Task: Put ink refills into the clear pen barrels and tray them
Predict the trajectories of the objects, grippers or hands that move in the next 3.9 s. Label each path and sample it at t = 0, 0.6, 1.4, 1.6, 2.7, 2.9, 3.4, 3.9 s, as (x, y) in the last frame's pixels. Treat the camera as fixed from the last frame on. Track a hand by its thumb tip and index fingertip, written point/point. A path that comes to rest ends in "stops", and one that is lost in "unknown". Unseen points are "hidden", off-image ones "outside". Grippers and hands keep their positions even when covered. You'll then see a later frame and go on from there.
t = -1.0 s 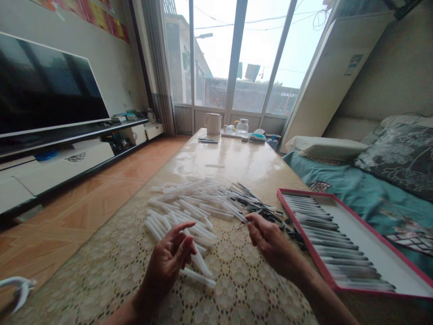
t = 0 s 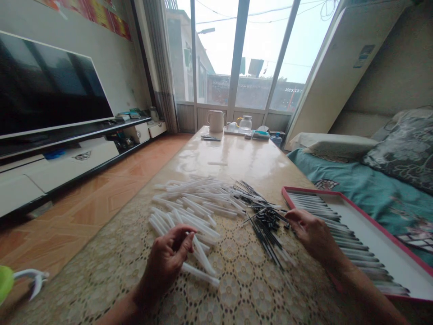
clear pen barrel: (204, 229) (200, 232) (195, 232) (191, 230) (195, 237) (187, 225) stops
black ink refill: hidden hidden (251, 217) (250, 218) (206, 240) (200, 225) hidden hidden
left hand: (196, 236)/(197, 235) (196, 239)/(197, 239) (192, 228)/(196, 228) (190, 226)/(195, 227) (201, 235)/(207, 236) (188, 226)/(192, 225) stops
right hand: (290, 220)/(285, 220) (221, 238)/(221, 239) (261, 214)/(254, 217) (258, 213)/(254, 219) (221, 246)/(221, 242) (244, 212)/(236, 222) (243, 214)/(243, 215) (252, 213)/(248, 215)

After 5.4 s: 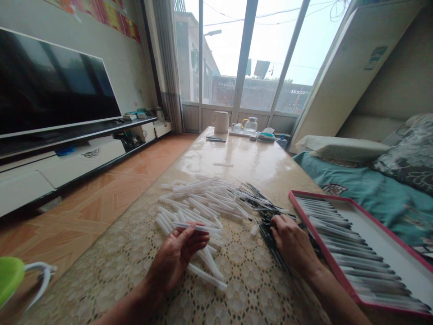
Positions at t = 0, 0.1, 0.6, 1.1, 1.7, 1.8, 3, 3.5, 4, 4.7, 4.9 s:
clear pen barrel: (198, 227) (198, 228) (201, 232) (204, 235) (208, 237) (207, 238) (209, 239) (210, 241) (215, 234) (244, 210) (246, 209)
small black pen tip: (273, 223) (272, 223) (237, 235) (233, 241) (234, 244) (234, 243) (235, 246) (235, 248) (235, 243) hidden hidden
left hand: (198, 227)/(201, 227) (197, 227)/(201, 227) (203, 230)/(207, 231) (207, 232)/(211, 233) (209, 237)/(213, 236) (209, 235)/(212, 236) (210, 238)/(214, 238) (212, 241)/(216, 238) (216, 252)/(218, 227) (225, 236)/(225, 214) (224, 216)/(226, 203)
right hand: (274, 227)/(272, 230) (272, 225)/(271, 228) (238, 239)/(237, 238) (232, 247)/(230, 243) (235, 241)/(232, 253) (232, 244)/(232, 253) (234, 244)/(235, 262) (236, 242)/(239, 266) (234, 245)/(232, 253) (253, 228)/(249, 233) (255, 228)/(250, 232)

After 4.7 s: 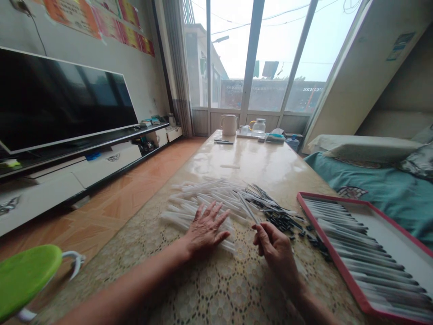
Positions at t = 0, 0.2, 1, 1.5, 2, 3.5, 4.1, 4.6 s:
clear pen barrel: (248, 209) (250, 208) (252, 207) (231, 230) (226, 236) (278, 203) (333, 212) hidden
small translucent pen cap: hidden hidden (232, 213) (205, 223) (206, 230) hidden hidden hidden
left hand: (229, 234)/(230, 213) (229, 215)/(232, 202) (229, 216)/(231, 223) (209, 224)/(206, 216) (211, 230)/(204, 229) (214, 230)/(215, 224) (217, 232)/(218, 229) (218, 232)/(218, 231)
right hand: (256, 226)/(253, 232) (258, 226)/(254, 231) (259, 224)/(255, 230) (253, 242)/(249, 244) (249, 248)/(245, 251) (294, 214)/(285, 209) (347, 220)/(340, 217) (320, 223)/(314, 213)

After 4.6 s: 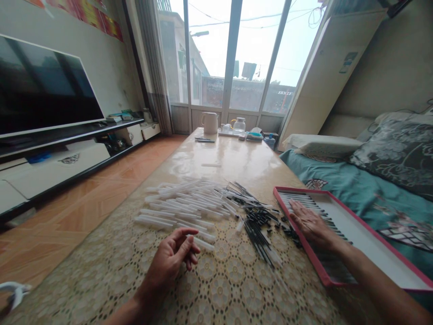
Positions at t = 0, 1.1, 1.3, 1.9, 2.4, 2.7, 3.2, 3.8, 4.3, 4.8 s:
clear pen barrel: (201, 234) (198, 234) (197, 231) (185, 236) (183, 236) (182, 234) (170, 229) (168, 229) (187, 238) (181, 230)
black ink refill: hidden hidden hidden (242, 198) (242, 199) (248, 199) (216, 228) (215, 228) (200, 239) hidden
left hand: (197, 237)/(198, 235) (186, 231)/(184, 230) (195, 235)/(194, 234) (190, 232)/(195, 233) (190, 232)/(196, 235) (185, 230)/(191, 234) (172, 226)/(175, 227) (170, 226)/(175, 227) (193, 234)/(200, 234) (180, 233)/(182, 229)
right hand: (291, 215)/(287, 205) (217, 240)/(214, 239) (221, 235)/(219, 236) (254, 202)/(249, 199) (254, 203)/(252, 204) (260, 209)/(256, 208) (236, 232)/(232, 232) (237, 232)/(233, 232) (221, 244)/(212, 238) (253, 222)/(250, 220)

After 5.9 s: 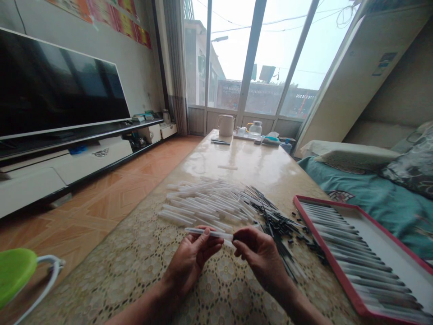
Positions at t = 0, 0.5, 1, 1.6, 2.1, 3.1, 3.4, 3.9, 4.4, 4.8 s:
clear pen barrel: (208, 233) (212, 235) (212, 236) (213, 237) (214, 238) (216, 238) (218, 240) (255, 211) (244, 225) (228, 242)
small black pen tip: (233, 237) (237, 241) (237, 242) (239, 244) (240, 245) (241, 246) (242, 248) hidden hidden hidden
small translucent pen cap: (256, 227) (256, 227) (256, 227) (256, 227) (256, 227) (256, 227) (256, 227) (256, 227) (252, 236) (228, 254)
left hand: (212, 232)/(211, 231) (218, 236)/(217, 235) (217, 235)/(215, 235) (217, 235)/(217, 236) (217, 235)/(217, 236) (219, 238)/(219, 237) (220, 239)/(222, 239) (220, 234)/(220, 230) (223, 239)/(222, 239) (227, 245)/(228, 245)
right hand: (233, 241)/(234, 242) (237, 240)/(238, 249) (238, 245)/(238, 254) (240, 244)/(239, 254) (240, 244)/(241, 262) (240, 243)/(244, 263) (242, 240)/(243, 262) (266, 232)/(260, 227) (251, 234)/(252, 233) (232, 253)/(232, 255)

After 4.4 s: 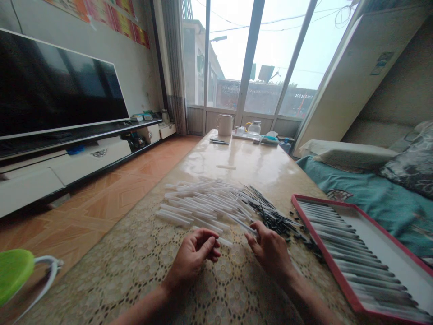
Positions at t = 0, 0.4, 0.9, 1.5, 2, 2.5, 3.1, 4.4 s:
clear pen barrel: (241, 224) (225, 242) (218, 236) (224, 241) (224, 250) (256, 209) (317, 202) hidden
small translucent pen cap: (248, 235) (224, 253) (202, 231) hidden hidden hidden hidden hidden
left hand: (219, 238)/(219, 238) (223, 244)/(224, 244) (209, 227)/(207, 231) (213, 233)/(211, 238) (216, 242)/(216, 245) (211, 230)/(211, 222) (213, 229)/(213, 227) (217, 238)/(217, 242)
right hand: (248, 233)/(249, 232) (228, 252)/(229, 254) (237, 246)/(242, 258) (237, 247)/(240, 255) (232, 254)/(238, 271) (267, 222)/(260, 225) (323, 203)/(319, 204) (239, 241)/(239, 244)

